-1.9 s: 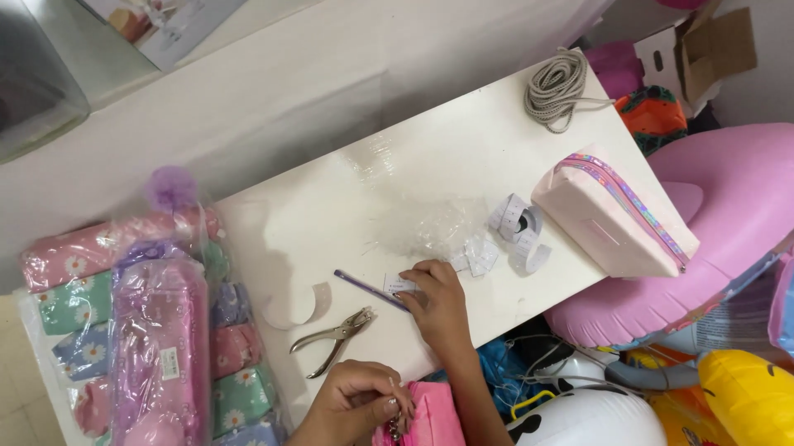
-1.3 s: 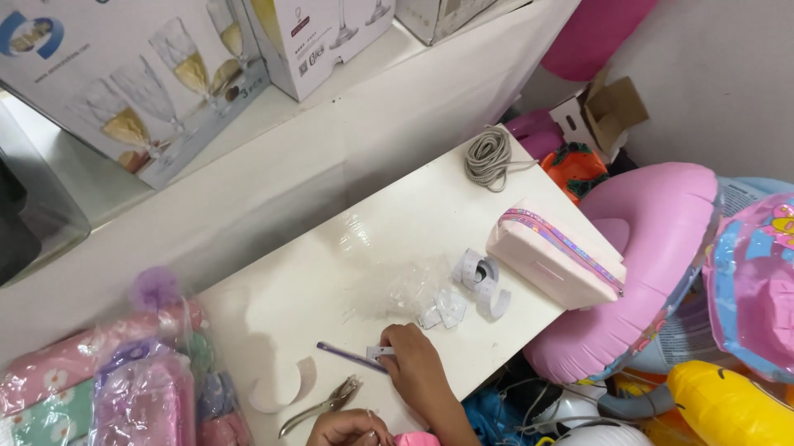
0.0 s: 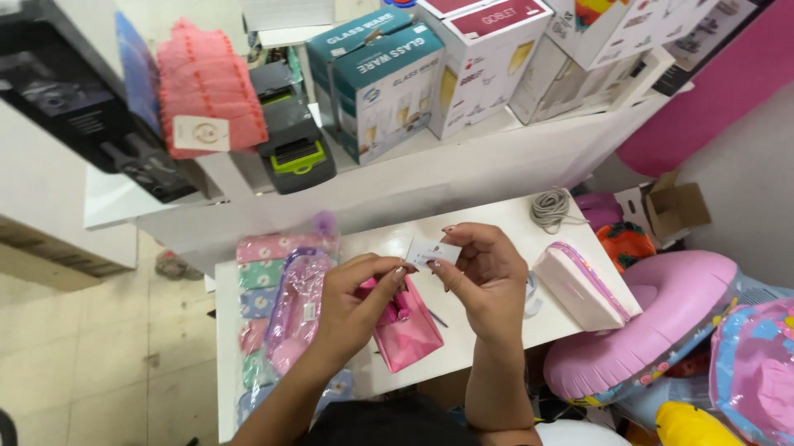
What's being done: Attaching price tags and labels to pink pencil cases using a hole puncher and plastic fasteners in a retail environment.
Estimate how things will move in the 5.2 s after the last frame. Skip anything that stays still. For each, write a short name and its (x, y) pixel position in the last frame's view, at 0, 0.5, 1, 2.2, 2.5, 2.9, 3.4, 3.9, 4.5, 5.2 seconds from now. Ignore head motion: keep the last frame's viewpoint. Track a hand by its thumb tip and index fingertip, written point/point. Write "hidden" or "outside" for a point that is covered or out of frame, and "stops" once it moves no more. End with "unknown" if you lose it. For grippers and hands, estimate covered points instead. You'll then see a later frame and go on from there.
bright pink pencil case: (404, 325) (344, 364) (322, 384) (304, 400) (318, 387) (312, 388) (329, 334) (330, 338) (329, 354) (324, 373)
white price tag: (433, 254) (359, 290) (336, 325) (336, 350) (329, 339) (332, 335) (326, 302) (316, 319) (320, 321) (318, 335)
left hand: (403, 271)/(412, 268) (341, 289)/(352, 290) (324, 313)/(337, 309) (324, 336)/(336, 342) (321, 323)/(334, 327) (324, 320)/(338, 319) (306, 292)/(321, 294) (314, 292)/(325, 290) (304, 301)/(317, 296) (311, 311)/(320, 307)
right hand: (433, 262)/(451, 231) (376, 267)/(364, 258) (348, 300)/(352, 286) (344, 323)/(342, 309) (342, 320)/(333, 315) (337, 316)/(332, 311) (352, 286)/(352, 290) (340, 293)/(342, 293) (339, 292)/(341, 291) (335, 307)/(337, 305)

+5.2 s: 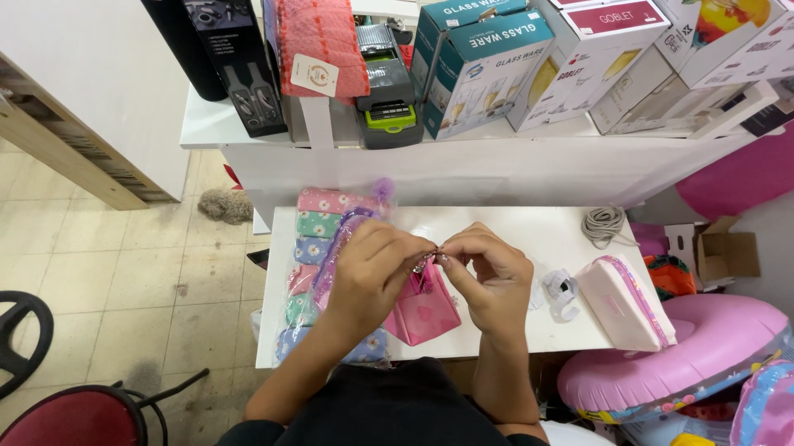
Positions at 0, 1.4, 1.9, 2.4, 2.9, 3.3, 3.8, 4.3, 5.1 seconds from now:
left hand: (424, 248)/(432, 246) (429, 253)/(434, 254) (425, 251)/(432, 253) (431, 259)/(435, 261) (433, 258)/(436, 266) (435, 259)/(438, 267) (439, 265)/(435, 276) (432, 255)/(435, 272) (442, 268)/(443, 277)
right hand: (436, 252)/(440, 250) (441, 253)/(442, 252) (439, 254)/(441, 254) (444, 264)/(445, 263) (441, 261)/(442, 262) (442, 261)/(444, 259) (442, 260)/(442, 257) (439, 261)/(438, 260) (453, 264)/(447, 267)

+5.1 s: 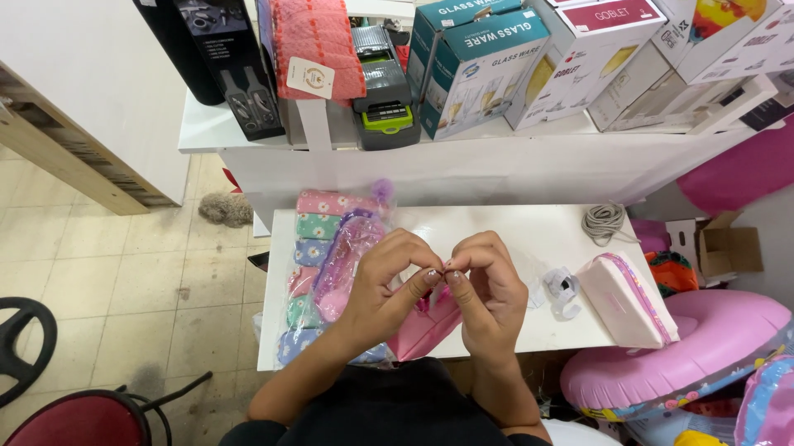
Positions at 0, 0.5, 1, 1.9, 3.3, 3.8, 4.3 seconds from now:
bright pink pencil case: (426, 322) (420, 304) (423, 320) (421, 326) (426, 317) (436, 313) (482, 241)
white price tag: hidden hidden hidden hidden (401, 272) (425, 263) (456, 216)
left hand: (441, 269)/(442, 278) (430, 253)/(440, 261) (434, 264)/(423, 255) (431, 275)/(404, 277) (378, 237)/(364, 233) (410, 239)/(428, 237) (465, 274)/(443, 200)
right hand: (452, 265)/(446, 268) (460, 257)/(454, 260) (451, 260)/(448, 264) (437, 273)/(436, 272) (450, 321)/(419, 244) (442, 285)/(445, 272) (469, 264)/(481, 249)

